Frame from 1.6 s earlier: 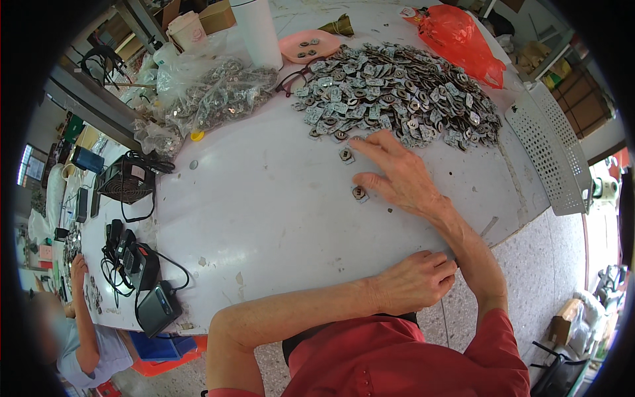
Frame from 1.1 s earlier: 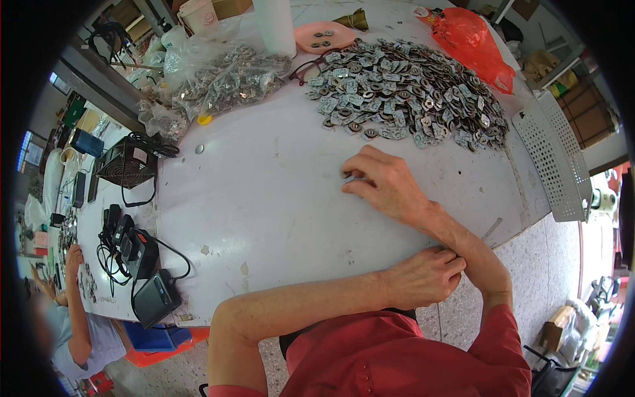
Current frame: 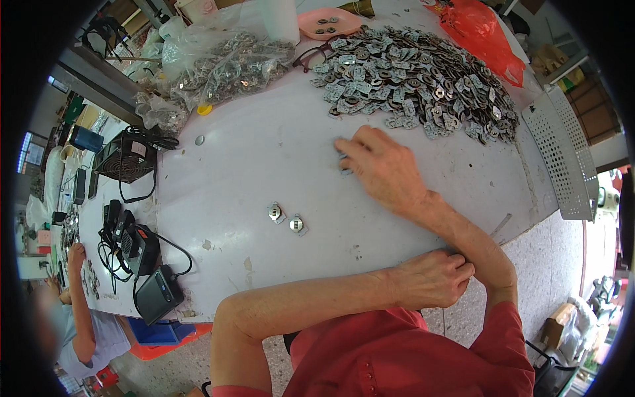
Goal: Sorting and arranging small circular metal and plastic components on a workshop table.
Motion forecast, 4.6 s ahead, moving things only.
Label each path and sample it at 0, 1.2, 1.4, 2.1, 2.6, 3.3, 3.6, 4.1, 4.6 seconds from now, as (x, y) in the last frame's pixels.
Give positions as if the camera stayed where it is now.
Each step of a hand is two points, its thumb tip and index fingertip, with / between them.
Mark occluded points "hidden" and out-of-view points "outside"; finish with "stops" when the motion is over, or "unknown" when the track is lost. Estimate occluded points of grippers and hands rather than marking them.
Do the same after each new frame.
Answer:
metal snap clasp: (345, 165) (298, 213) stops
metal snap clasp: hidden (364, 137) (364, 137) (343, 158) (326, 177) (300, 200) stops
metal snap clasp: hidden hidden hidden hidden hidden (386, 149) (357, 179) (321, 209) (321, 209)
metal snap clasp: hidden hidden hidden hidden hidden (402, 157) (376, 185) (326, 240) (326, 240)
left hand: (441, 289)/(450, 277) (444, 287)/(453, 275) (446, 287)/(452, 277) (438, 292)/(444, 283) (438, 290)/(442, 283) stops
right hand: (344, 168)/(337, 148) (392, 137)/(389, 122) (398, 133)/(393, 116) (353, 163)/(335, 146) (343, 170)/(330, 159) (401, 147)/(389, 129) (361, 186)/(351, 168) (397, 163)/(383, 144) (379, 156)/(367, 137)

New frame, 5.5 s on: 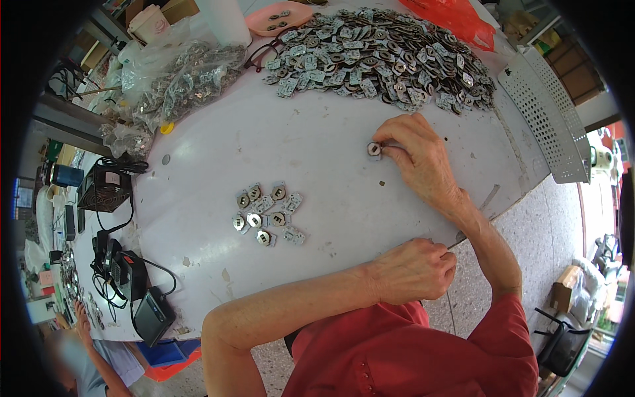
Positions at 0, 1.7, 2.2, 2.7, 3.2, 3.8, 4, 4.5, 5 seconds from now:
metal snap clasp: (375, 150) (294, 197) hidden hidden hidden hidden hidden hidden hidden
metal snap clasp: hidden (393, 154) (298, 200) (295, 204) (295, 204) hidden hidden hidden hidden
metal snap clasp: hidden (411, 133) (404, 132) (403, 140) (342, 184) (312, 213) stops
metal snap clasp: hidden hidden hidden hidden hidden (391, 137) (391, 137) (389, 144) (306, 189)
right hand: (388, 150)/(379, 136) (410, 146)/(407, 133) (316, 206)/(309, 196) (416, 147)/(416, 129) (344, 189)/(339, 163) (414, 139)/(407, 124) (412, 146)/(406, 127) (406, 160)/(395, 144) (343, 187)/(328, 175)

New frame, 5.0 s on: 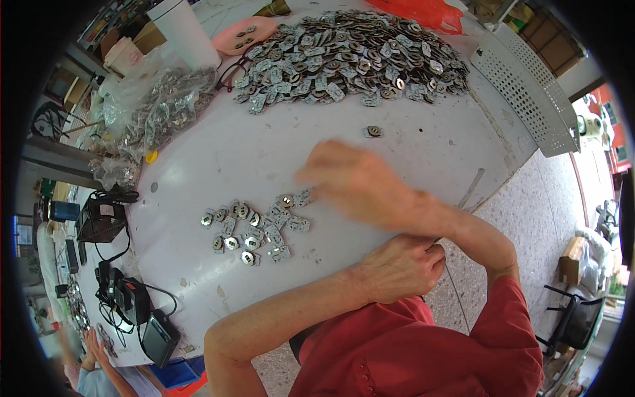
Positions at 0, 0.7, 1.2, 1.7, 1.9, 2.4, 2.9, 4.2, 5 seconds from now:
metal snap clasp: (373, 131) (367, 149) (303, 220) stops
metal snap clasp: hidden hidden hidden hidden hidden hidden hidden (314, 122) (313, 158)
right hand: (322, 194)/(305, 183) (368, 162)/(363, 141) (318, 133)/(308, 106) (343, 123)/(337, 101) (358, 136)/(351, 110) (363, 138)/(359, 116) (322, 199)/(313, 181) (328, 197)/(319, 185) (346, 167)/(333, 153)

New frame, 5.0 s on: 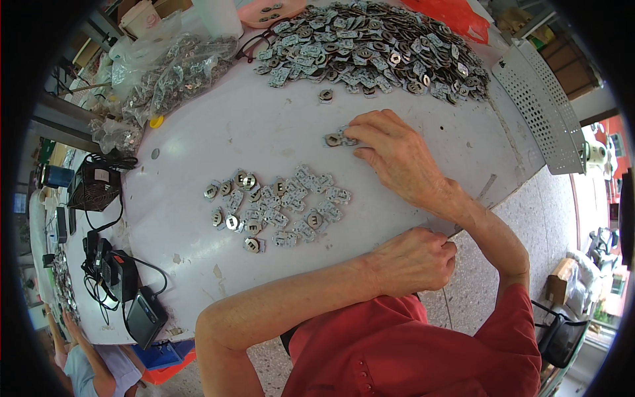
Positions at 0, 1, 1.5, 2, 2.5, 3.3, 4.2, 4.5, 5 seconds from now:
metal snap clasp: (333, 140) (281, 178) (281, 178) (281, 178) (281, 178) (281, 178) (281, 178) (281, 178) hidden
metal snap clasp: hidden (334, 110) (334, 127) (328, 167) (328, 167) hidden hidden hidden hidden
metal snap clasp: hidden hidden hidden hidden (378, 109) (344, 174) stops
right hand: (363, 155)/(353, 138) (380, 120)/(356, 102) (360, 153)/(338, 139) (381, 107)/(368, 89) (383, 122)/(375, 97) (336, 117)/(329, 105) (383, 141)/(382, 123) (378, 163)/(375, 145) (384, 114)/(381, 98)

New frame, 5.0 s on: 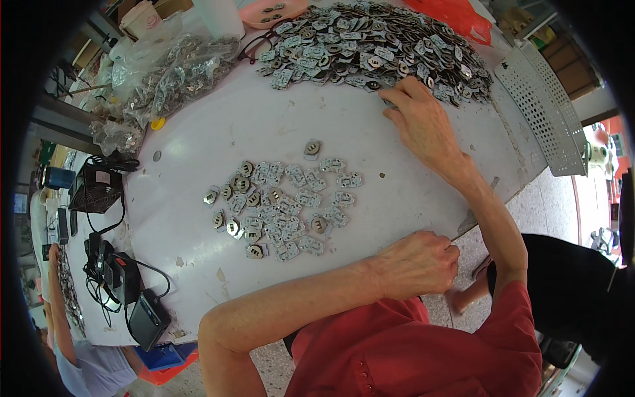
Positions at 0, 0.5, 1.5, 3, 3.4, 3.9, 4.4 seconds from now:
right hand: (387, 115)/(384, 99) (390, 119)/(387, 103) (396, 100)/(392, 88) (318, 186)/(318, 141) (292, 193)/(283, 142) (398, 119)/(394, 93) (322, 191)/(322, 140)

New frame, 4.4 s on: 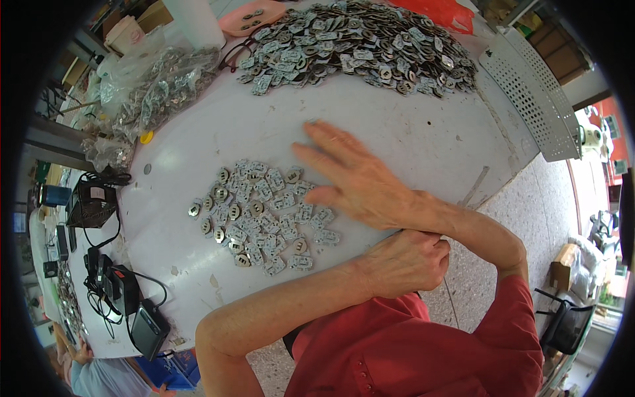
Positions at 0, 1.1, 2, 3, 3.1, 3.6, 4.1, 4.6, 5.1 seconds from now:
metal snap clasp: hidden (372, 90) (372, 90) (300, 178) (297, 176) (297, 176) (297, 176) hidden hidden
metal snap clasp: hidden hidden (365, 109) (365, 109) (365, 109) (365, 109) (383, 133) (306, 185) (306, 185)
right hand: (309, 193)/(306, 143) (389, 98)/(388, 87) (387, 131)/(377, 111) (323, 178)/(308, 162) (325, 175)/(309, 159) (404, 118)/(398, 98) (386, 145)/(380, 120) (339, 136)/(331, 113) (350, 109)/(349, 89)

